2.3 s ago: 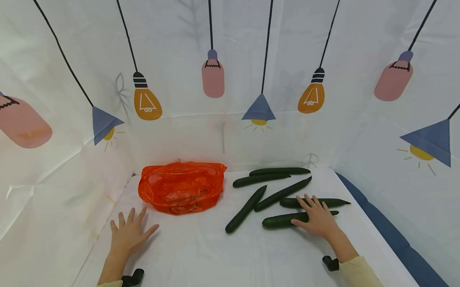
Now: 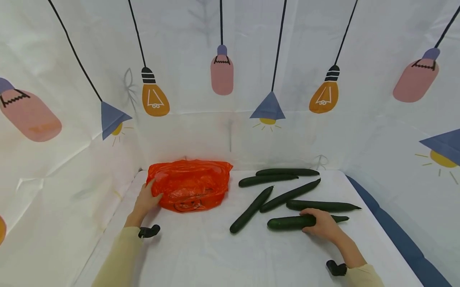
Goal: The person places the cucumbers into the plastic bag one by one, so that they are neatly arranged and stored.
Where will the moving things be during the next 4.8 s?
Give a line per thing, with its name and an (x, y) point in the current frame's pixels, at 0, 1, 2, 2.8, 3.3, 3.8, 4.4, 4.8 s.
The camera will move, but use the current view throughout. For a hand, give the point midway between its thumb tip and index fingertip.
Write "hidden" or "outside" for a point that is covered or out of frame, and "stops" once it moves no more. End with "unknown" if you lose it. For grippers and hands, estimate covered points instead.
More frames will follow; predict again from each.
red plastic bag: (190, 186) (198, 194) stops
green cucumber: (305, 222) (296, 221) (260, 199) (215, 184) (201, 179) (201, 178) (203, 180) (202, 182)
left hand: (156, 188) (164, 195) (169, 197) (172, 197) stops
right hand: (303, 225) (291, 223) (255, 203) (209, 186) (194, 182) (194, 180) (196, 182) (196, 184)

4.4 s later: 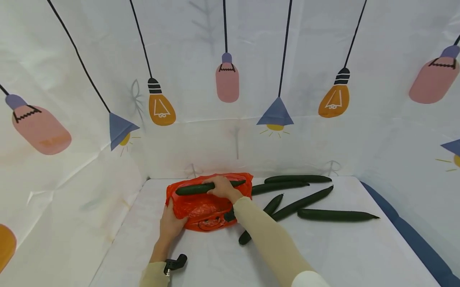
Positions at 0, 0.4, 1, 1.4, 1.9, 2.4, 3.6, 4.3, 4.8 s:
left hand: (179, 208) (179, 209) (188, 210) (188, 211) (188, 211) (187, 211) (178, 203) (177, 205) (176, 207)
right hand: (203, 190) (203, 192) (205, 194) (206, 194) (205, 194) (208, 190) (268, 189) (324, 199) (331, 212)

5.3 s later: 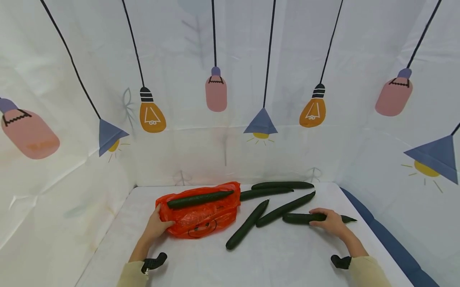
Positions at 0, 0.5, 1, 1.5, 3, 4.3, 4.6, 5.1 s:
green cucumber: (318, 219) (317, 218) (314, 218) (297, 209) (228, 201) (205, 210) (204, 208) (204, 205)
right hand: (313, 221) (311, 221) (307, 220) (289, 211) (219, 204) (194, 214) (192, 212) (192, 209)

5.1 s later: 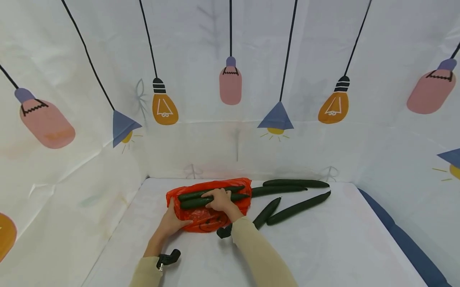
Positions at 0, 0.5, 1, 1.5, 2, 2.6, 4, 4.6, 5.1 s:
right hand: (202, 204) (201, 202) (201, 202) (201, 203) (202, 204) (202, 204) (241, 193) (282, 199) (301, 206)

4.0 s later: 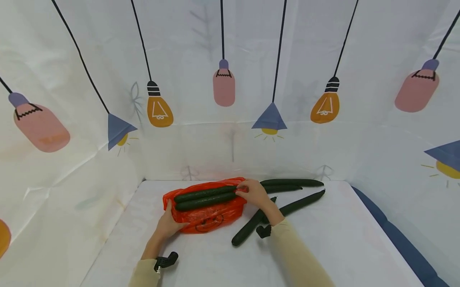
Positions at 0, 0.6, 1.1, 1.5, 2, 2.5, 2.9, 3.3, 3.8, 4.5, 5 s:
green cucumber: (295, 206) (295, 206) (295, 206) (294, 207) (294, 207) (294, 210) (293, 212) (280, 203) (254, 194) (225, 192) (207, 195)
right hand: (237, 193) (277, 198) (296, 204) (297, 210) (291, 212) (290, 216) (285, 215) (273, 207) (246, 198) (212, 197) (199, 199)

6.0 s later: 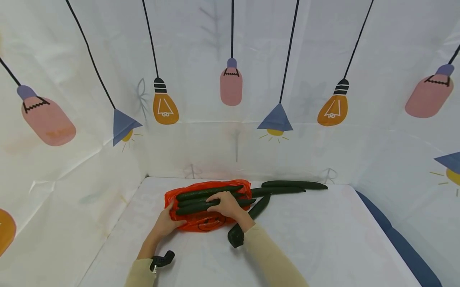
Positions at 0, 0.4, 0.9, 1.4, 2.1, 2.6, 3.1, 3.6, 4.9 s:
right hand: (205, 208) (206, 209) (207, 209) (206, 209) (206, 211) (210, 211) (232, 205) (252, 203) (255, 198)

